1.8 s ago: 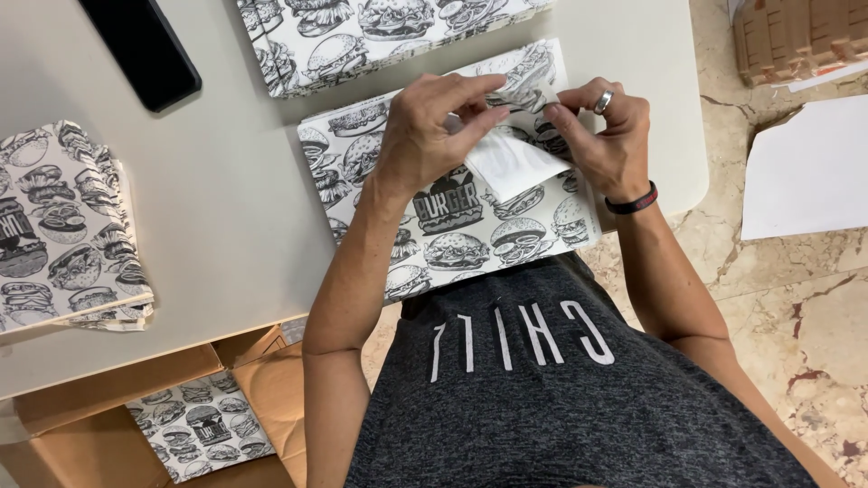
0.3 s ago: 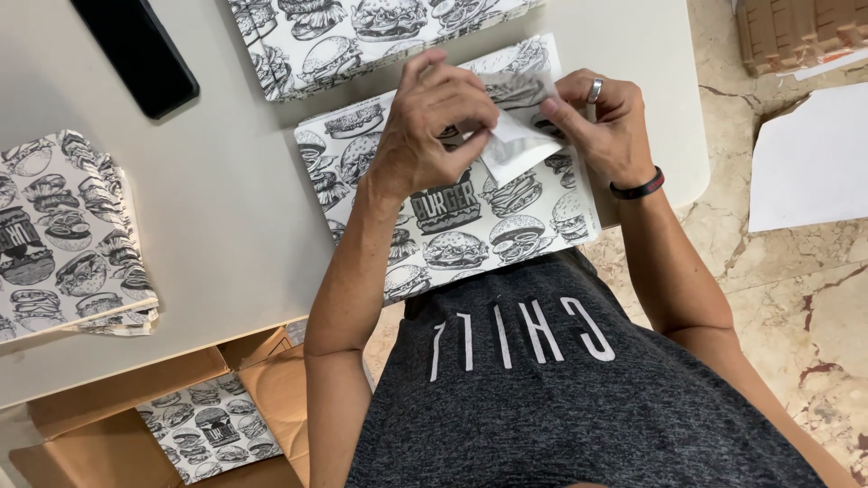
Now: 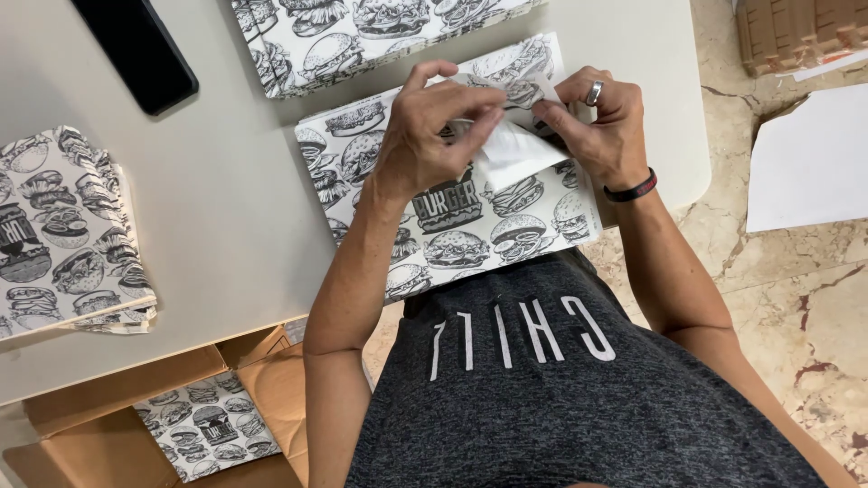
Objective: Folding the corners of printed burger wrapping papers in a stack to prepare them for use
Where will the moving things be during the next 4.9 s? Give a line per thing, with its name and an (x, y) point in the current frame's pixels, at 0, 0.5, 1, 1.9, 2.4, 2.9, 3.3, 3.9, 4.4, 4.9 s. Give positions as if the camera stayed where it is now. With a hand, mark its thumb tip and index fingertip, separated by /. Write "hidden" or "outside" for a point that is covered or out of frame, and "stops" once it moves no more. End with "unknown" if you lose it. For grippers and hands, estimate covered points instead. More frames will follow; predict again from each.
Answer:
stack of burger-print wrapping papers: (448, 171) (448, 170) (448, 170) (450, 178) (448, 186) (446, 187) (446, 189) (447, 189) (453, 187) (449, 178)
left hand: (500, 116)/(503, 102) (511, 111)/(501, 93) (501, 120)/(498, 112) (423, 108)/(419, 82) (434, 103)/(434, 79) (311, 103)/(252, 58) (307, 96)/(290, 82) (301, 93)/(295, 85) (468, 101)/(470, 45) (483, 121)/(487, 119)
right hand: (535, 107)/(548, 115) (529, 113)/(551, 118) (547, 96)/(550, 99) (552, 102)/(548, 95) (556, 103)/(548, 80) (559, 106)/(548, 85) (558, 105)/(549, 88) (558, 104)/(548, 87) (555, 103)/(546, 95) (590, 86)/(560, 59)

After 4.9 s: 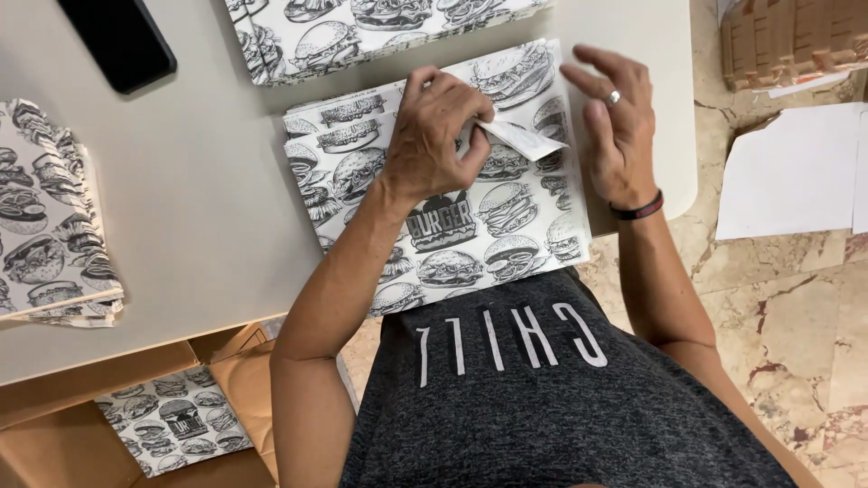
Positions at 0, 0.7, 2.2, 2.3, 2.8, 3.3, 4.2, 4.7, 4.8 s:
left hand: (480, 127)/(484, 125) (492, 111)/(471, 121) (481, 108)/(466, 110) (476, 103)/(472, 86) (475, 97)/(464, 121) (458, 102)/(473, 84) (477, 95)/(468, 109) (457, 104)/(465, 120) (468, 107)/(464, 134)
right hand: (593, 104)/(563, 71) (555, 106)/(519, 80) (602, 87)/(559, 50) (593, 85)/(553, 53) (569, 96)/(531, 67) (603, 85)/(553, 54) (575, 88)/(531, 69) (583, 85)/(542, 58) (577, 85)/(539, 60)

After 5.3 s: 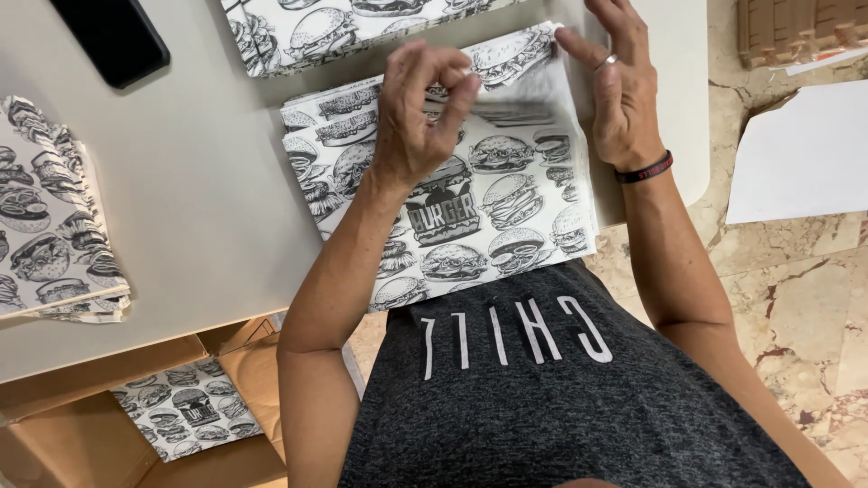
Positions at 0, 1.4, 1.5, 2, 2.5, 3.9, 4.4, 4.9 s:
left hand: (469, 85)/(468, 73) (469, 73)/(469, 103) (472, 74)/(471, 94) (457, 90)/(456, 109) (473, 77)/(468, 91) (474, 78)/(459, 108) (476, 78)/(471, 85) (466, 72)/(456, 110)
right hand: (609, 69)/(558, 36) (579, 77)/(538, 49) (577, 80)/(533, 55) (595, 64)/(552, 42) (582, 81)/(534, 55) (589, 66)/(546, 42) (581, 88)/(527, 67) (587, 66)/(545, 44)

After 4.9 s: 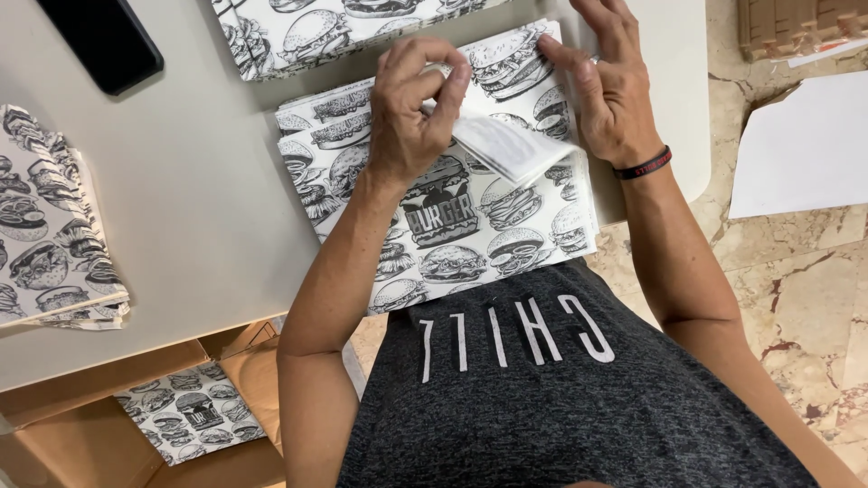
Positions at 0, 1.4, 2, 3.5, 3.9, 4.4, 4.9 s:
left hand: (461, 72)/(452, 111) (474, 76)/(454, 106) (458, 64)/(450, 113) (473, 75)/(452, 103) (472, 77)/(454, 87) (472, 76)/(457, 103) (464, 73)/(455, 108)
right hand: (583, 64)/(541, 42) (573, 77)/(521, 59) (585, 60)/(542, 41) (571, 75)/(525, 52) (605, 58)/(550, 30) (568, 71)/(525, 52) (587, 60)/(543, 40)

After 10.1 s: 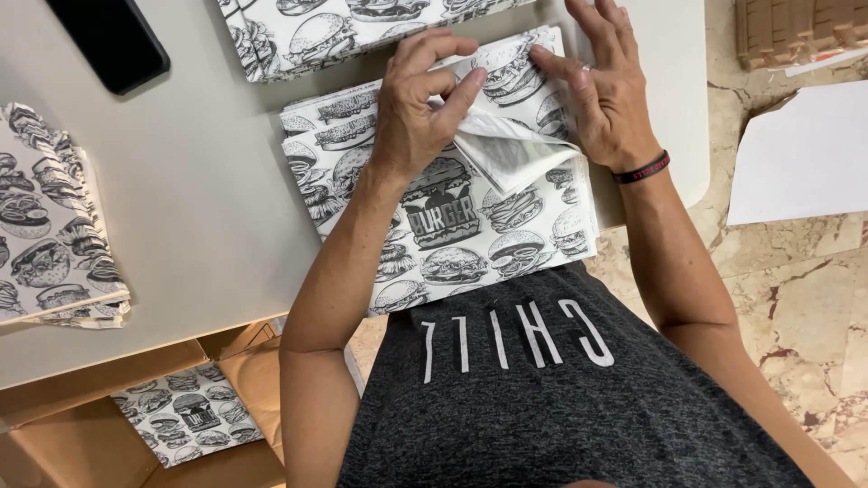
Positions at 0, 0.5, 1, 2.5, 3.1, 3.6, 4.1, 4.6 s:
left hand: (481, 77)/(458, 110) (467, 75)/(457, 112) (478, 77)/(456, 96) (474, 75)/(458, 112) (463, 77)/(456, 105) (482, 77)/(456, 107) (480, 75)/(461, 111) (473, 77)/(462, 75)
right hand: (575, 71)/(535, 51) (593, 62)/(548, 43) (574, 80)/(530, 55) (585, 65)/(546, 46) (600, 62)/(553, 43) (573, 74)/(532, 54) (588, 65)/(547, 47) (603, 66)/(555, 35)

